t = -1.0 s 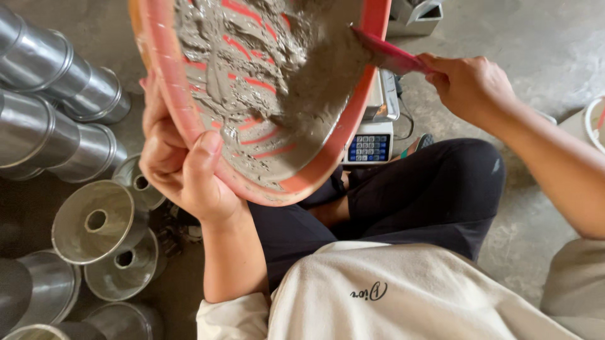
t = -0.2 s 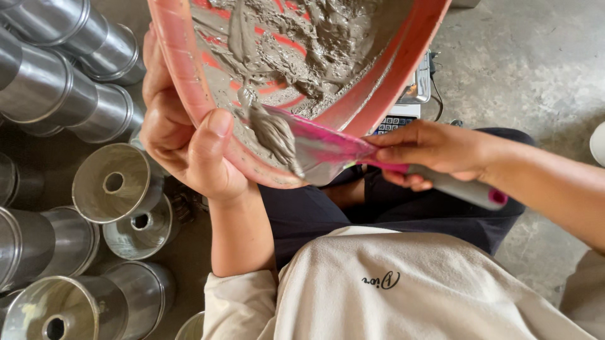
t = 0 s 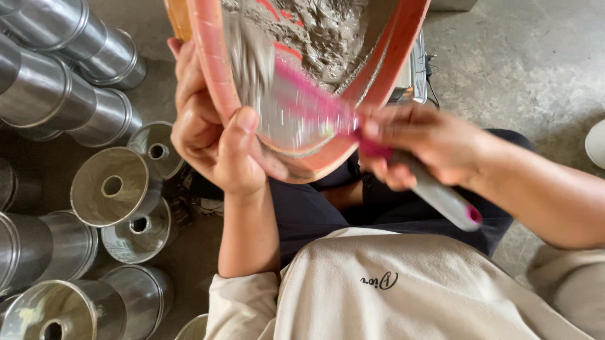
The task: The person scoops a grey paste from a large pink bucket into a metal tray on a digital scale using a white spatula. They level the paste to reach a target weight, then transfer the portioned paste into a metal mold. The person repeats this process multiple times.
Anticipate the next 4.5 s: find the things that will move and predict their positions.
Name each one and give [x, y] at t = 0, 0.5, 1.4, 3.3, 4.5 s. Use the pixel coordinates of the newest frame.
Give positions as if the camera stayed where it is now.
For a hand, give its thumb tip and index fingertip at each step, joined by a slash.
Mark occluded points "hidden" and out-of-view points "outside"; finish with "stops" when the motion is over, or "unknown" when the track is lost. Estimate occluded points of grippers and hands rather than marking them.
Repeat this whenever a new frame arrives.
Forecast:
orange-pink plastic basin: [298, 57] [321, 64] [366, 70] [345, 41] [346, 50]
pink spatula with grey handle: [364, 137] [436, 81] outside hidden outside
left hand: [242, 113]/[242, 120] [148, 51]/[164, 23] [212, 9]/outside [213, 72]/[210, 86] [228, 112]/[223, 117]
right hand: [377, 124]/[359, 133] [422, 102]/[366, 91] [535, 13]/[544, 1] outside outside

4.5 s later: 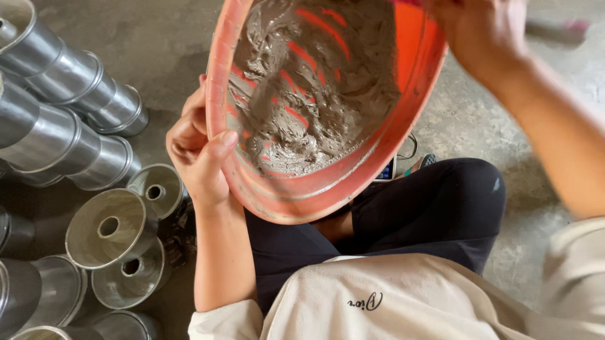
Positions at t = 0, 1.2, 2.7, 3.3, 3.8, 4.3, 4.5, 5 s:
orange-pink plastic basin: [321, 90] [336, 105] [323, 85] [334, 87] [324, 89] [316, 88] [323, 86] [323, 86]
pink spatula with grey handle: [468, 11] [349, 58] [361, 81] [421, 105] [403, 63] [403, 22] [399, 64] [408, 48]
left hand: [228, 140]/[222, 145] [236, 159]/[234, 162] [262, 146]/[259, 151] [238, 156]/[234, 161] [263, 154]/[255, 158] [245, 157]/[241, 160] [245, 152]/[240, 160] [239, 152]/[234, 156]
right hand: [443, 8]/outside [336, 81]/[296, 86] [345, 113]/[314, 107] [418, 98]/[404, 96] [378, 91]/[353, 75] [374, 47]/[368, 35] [374, 96]/[359, 86] [387, 77]/[374, 70]

